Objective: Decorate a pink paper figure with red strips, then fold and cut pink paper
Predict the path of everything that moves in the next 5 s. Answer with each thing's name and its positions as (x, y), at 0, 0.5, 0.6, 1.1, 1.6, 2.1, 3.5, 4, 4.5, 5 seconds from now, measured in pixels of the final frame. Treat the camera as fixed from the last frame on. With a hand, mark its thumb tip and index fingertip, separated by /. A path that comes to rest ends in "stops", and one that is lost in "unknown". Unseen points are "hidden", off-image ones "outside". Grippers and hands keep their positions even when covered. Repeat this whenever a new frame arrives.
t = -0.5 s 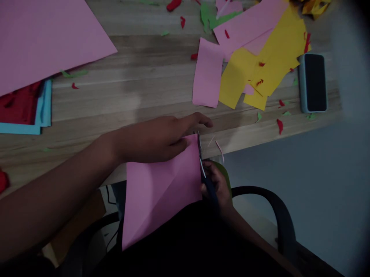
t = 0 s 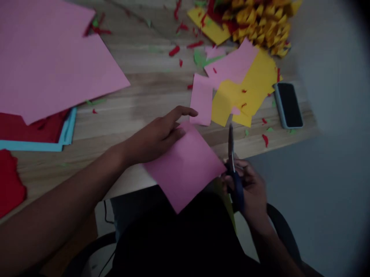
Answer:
creased pink paper square: (185, 165) (164, 113) (159, 116) (135, 162) (142, 152) (141, 154) (104, 146) (122, 157) (150, 167) (159, 172)
scissors with dark blue handles: (232, 168) (227, 108) (227, 104) (233, 112) stops
left hand: (184, 133)/(195, 117) (118, 49)/(131, 81) (91, 34)/(119, 73) (93, 159)/(104, 154) (129, 183)/(125, 164) (161, 185)/(160, 162) (100, 171)/(106, 169) (14, 147)/(65, 150) (38, 154)/(65, 169) (133, 174)/(141, 167)
right hand: (223, 176)/(229, 166) (231, 110)/(228, 105) (221, 103)/(218, 92) (167, 156)/(148, 155) (157, 150)/(164, 154) (149, 141)/(148, 126) (179, 135)/(181, 121) (134, 136)/(152, 155) (159, 133)/(179, 154) (155, 137)/(164, 159)

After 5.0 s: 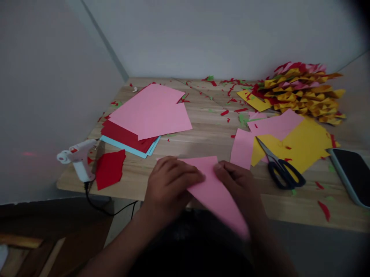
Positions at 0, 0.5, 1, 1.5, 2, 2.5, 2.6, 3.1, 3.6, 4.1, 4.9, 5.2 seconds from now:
creased pink paper square: (213, 189) (202, 174) (200, 182) (213, 177) (216, 191) (211, 161) (208, 158) (203, 152) (181, 132) (162, 145) (194, 150) (198, 147)
scissors with dark blue handles: (277, 164) (276, 161) (275, 163) (273, 204) (250, 196) (251, 200) (248, 202) (235, 197) (231, 193) (227, 197) (231, 197) (230, 198)
left hand: (198, 183)/(204, 180) (205, 163)/(201, 169) (203, 169)/(200, 170) (201, 178)/(210, 175) (214, 166)/(209, 176) (201, 171)/(211, 164) (199, 169)/(209, 169) (207, 168)/(187, 159) (190, 150)/(185, 152) (190, 158)/(192, 167) (211, 166)/(211, 172) (206, 170)/(204, 176)
right hand: (215, 164)/(214, 182) (275, 173)/(278, 168) (276, 171)/(280, 161) (267, 225)/(266, 197) (238, 205)/(243, 183) (236, 204)/(247, 182) (233, 206)/(243, 186) (224, 206)/(234, 185) (222, 205)/(234, 182) (231, 208)/(237, 187) (227, 211)/(232, 186) (235, 214)/(237, 187)

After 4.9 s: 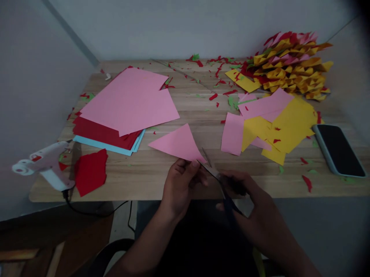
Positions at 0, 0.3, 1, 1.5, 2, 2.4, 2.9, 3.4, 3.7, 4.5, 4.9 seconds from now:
creased pink paper square: (180, 143) (183, 140) (162, 144) (165, 155) (188, 193) (197, 187) (197, 188) (197, 190) (196, 195) (195, 198) (193, 198)
scissors with dark blue handles: (223, 186) (222, 189) (241, 169) (233, 173) (237, 183) (221, 195) (221, 196) (221, 197) (219, 200) (218, 203) (216, 203)
left hand: (200, 159)/(201, 164) (194, 165)/(193, 171) (170, 170)/(168, 178) (170, 177)/(171, 185) (195, 155)/(181, 131) (200, 157)/(191, 170) (194, 153)/(188, 170) (195, 154)/(190, 172) (193, 153)/(187, 175) (190, 153)/(186, 177) (189, 151)/(185, 177)
right hand: (219, 200)/(224, 175) (227, 202)/(228, 177) (231, 178)/(242, 160) (225, 182)/(233, 164) (226, 200)/(226, 171) (206, 206)/(202, 181) (207, 207)/(205, 180) (207, 211)/(205, 185) (212, 216)/(205, 189) (211, 222)/(199, 192) (207, 224)/(200, 195)

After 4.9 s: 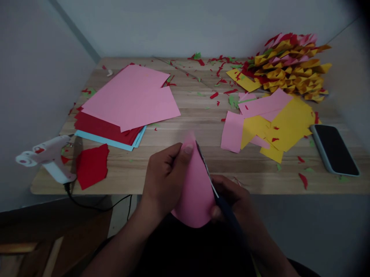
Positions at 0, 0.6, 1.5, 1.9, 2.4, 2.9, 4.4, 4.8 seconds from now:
creased pink paper square: (194, 189) (201, 199) (200, 204) (198, 205) (196, 212) (193, 186) (194, 181) (195, 187)
scissors with dark blue handles: (215, 194) (221, 194) (221, 201) (220, 201) (225, 191) (251, 182) (239, 181) (222, 185)
left hand: (191, 145)/(186, 170) (198, 154)/(191, 178) (200, 157)/(191, 186) (199, 158)/(193, 185) (197, 160)/(194, 184) (187, 145)/(189, 166) (191, 158)/(188, 168) (195, 163)/(193, 168)
right hand: (206, 213)/(200, 187) (216, 214)/(207, 191) (217, 225)/(206, 196) (214, 222)/(203, 195) (215, 212)/(211, 187) (236, 194)/(239, 166) (227, 196)/(231, 167) (224, 202)/(223, 174)

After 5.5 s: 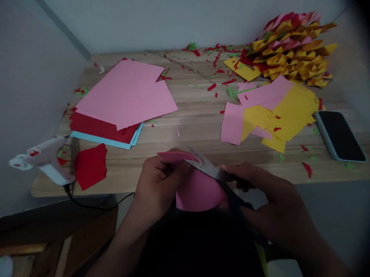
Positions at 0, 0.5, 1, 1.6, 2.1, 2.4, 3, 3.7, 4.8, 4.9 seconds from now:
creased pink paper square: (195, 183) (194, 183) (191, 188) (182, 166) (182, 164) (183, 170) (186, 171) (187, 167) (190, 156) (189, 157)
scissors with dark blue handles: (223, 181) (222, 182) (238, 177) (256, 126) (261, 127) stops
left hand: (193, 162)/(192, 167) (194, 161)/(195, 166) (194, 162)/(192, 173) (187, 151)/(179, 130) (184, 189)/(177, 160) (181, 190)/(180, 170) (177, 186)/(182, 180) (179, 187)/(193, 174) (193, 173)/(194, 157) (197, 177)/(196, 159)
right hand: (232, 198)/(221, 171) (226, 197)/(218, 172) (229, 191)/(230, 166) (255, 132)/(258, 125) (221, 162)/(220, 157) (212, 179)/(208, 176) (210, 195)/(210, 191) (212, 187)/(199, 184) (204, 152)/(205, 159) (204, 153)/(206, 159)

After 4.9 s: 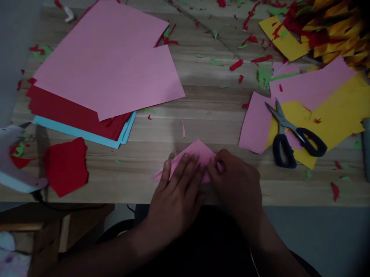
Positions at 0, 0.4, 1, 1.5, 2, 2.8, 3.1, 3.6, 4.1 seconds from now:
left hand: (203, 191)/(204, 168) (207, 197)/(206, 165) (206, 194)/(207, 166) (191, 200)/(204, 179) (195, 197)/(206, 178) (199, 194)/(210, 174) (199, 193)/(211, 173) (194, 198)/(222, 180) (192, 196)/(222, 179)
right hand: (215, 160)/(216, 168) (210, 156)/(215, 166) (212, 155)/(216, 165) (211, 156)/(216, 166) (211, 157)/(216, 166) (215, 161)/(219, 172) (213, 161)/(217, 170) (228, 179)/(229, 169) (218, 207)/(215, 186)

